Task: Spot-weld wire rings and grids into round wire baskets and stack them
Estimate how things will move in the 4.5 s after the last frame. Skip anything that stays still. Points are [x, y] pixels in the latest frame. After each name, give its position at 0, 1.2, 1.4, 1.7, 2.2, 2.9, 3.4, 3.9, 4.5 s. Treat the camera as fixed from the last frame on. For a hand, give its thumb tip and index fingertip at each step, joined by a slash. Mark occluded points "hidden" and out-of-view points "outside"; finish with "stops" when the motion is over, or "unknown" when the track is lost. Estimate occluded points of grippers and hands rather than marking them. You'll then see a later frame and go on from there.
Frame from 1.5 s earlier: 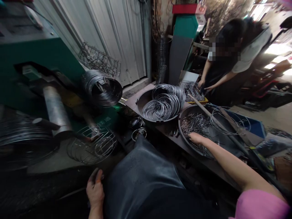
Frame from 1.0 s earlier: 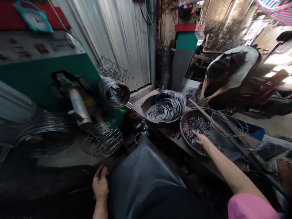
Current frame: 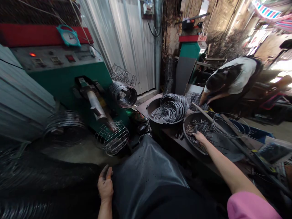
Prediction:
round wire grid basket: [113, 137] [113, 137] [113, 137] [113, 137] [113, 137] [113, 137] [112, 140] [112, 143] [118, 145]
bunch of short metal rods: [194, 133] [154, 148] [152, 151] [152, 149] [152, 146] [153, 141] [151, 137] [143, 141] [123, 139]
left hand: [111, 168]/[107, 166] [114, 167]/[111, 165] [135, 155]/[133, 149] [158, 144]/[158, 139] [155, 146]/[152, 140] [100, 162]/[95, 161] unknown
right hand: [192, 132]/[193, 130] [152, 150]/[152, 147] [151, 153]/[149, 152] [152, 155]/[149, 151] [153, 154]/[149, 150] [152, 138]/[152, 137] [145, 141]/[146, 139] [138, 145]/[137, 144] [122, 144]/[121, 141]

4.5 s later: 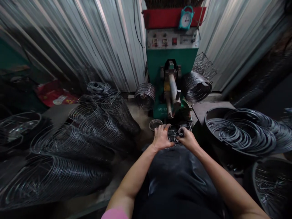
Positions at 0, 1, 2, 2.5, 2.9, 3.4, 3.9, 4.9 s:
round wire grid basket: [174, 135] [173, 130] [171, 122] [170, 120] [168, 121] [169, 129] [173, 134] [173, 129]
bunch of short metal rods: [181, 134] [178, 133] [189, 125] [190, 143] [190, 142] [195, 151] [183, 139] [179, 134]
left hand: [174, 143]/[171, 124] [171, 136]/[170, 119] [171, 123]/[168, 110] [172, 120]/[166, 107] [164, 125]/[156, 116] [167, 137]/[159, 122] [173, 143]/[170, 125] [171, 136]/[168, 119]
right hand: [178, 137]/[178, 134] [175, 134]/[171, 134] [182, 124]/[182, 122] [188, 137]/[189, 136] [188, 136]/[189, 136] [190, 148]/[189, 146] [182, 140]/[179, 138] [176, 135]/[171, 132]

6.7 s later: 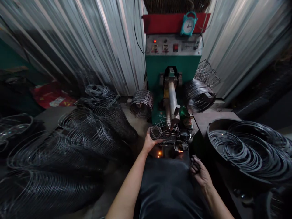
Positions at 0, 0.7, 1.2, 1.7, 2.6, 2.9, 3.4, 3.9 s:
round wire grid basket: [165, 133] [168, 151] [172, 151] [172, 151] [170, 141] [170, 138] [168, 135] hidden
bunch of short metal rods: [195, 165] [179, 155] hidden hidden hidden [188, 141] [196, 170] [195, 151]
left hand: [162, 139]/[151, 126] [166, 159]/[159, 139] [169, 158]/[165, 136] [168, 158]/[169, 146] [169, 142]/[168, 131] [169, 137]/[168, 127] [169, 133]/[165, 123] unknown
right hand: [193, 158]/[193, 156] [177, 160]/[175, 154] [176, 157]/[170, 151] [177, 159]/[169, 153] [176, 143]/[169, 139] [181, 138]/[182, 136] [197, 164]/[198, 163] [194, 145]/[192, 144]

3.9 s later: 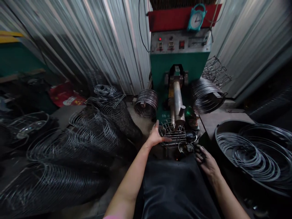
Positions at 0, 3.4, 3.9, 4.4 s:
bunch of short metal rods: [201, 155] hidden hidden [198, 181]

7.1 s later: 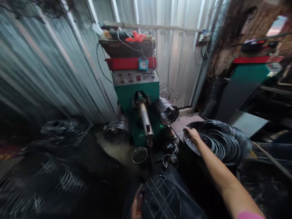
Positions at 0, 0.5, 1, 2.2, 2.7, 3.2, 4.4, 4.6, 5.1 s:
steel wire ring: hidden hidden [192, 127] [192, 133] [193, 135] [188, 126] [161, 202] [162, 201] [160, 199]

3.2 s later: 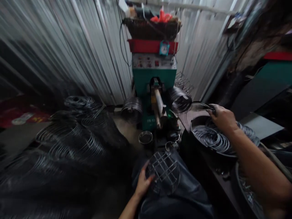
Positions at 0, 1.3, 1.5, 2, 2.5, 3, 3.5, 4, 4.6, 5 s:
bunch of short metal rods: hidden hidden [182, 163] [181, 164] [182, 169] [184, 170] [182, 165] [182, 168] [184, 157] [180, 158]
steel wire ring: [200, 116] [164, 173] stops
left hand: [154, 172]/[150, 161] [147, 168]/[148, 162] [149, 172]/[151, 162] [149, 185]/[148, 167] [159, 194]/[144, 169] [148, 178]/[144, 166] [149, 172]/[150, 162] [152, 193]/[151, 167] [153, 189]/[149, 163] [143, 126]/[137, 120]

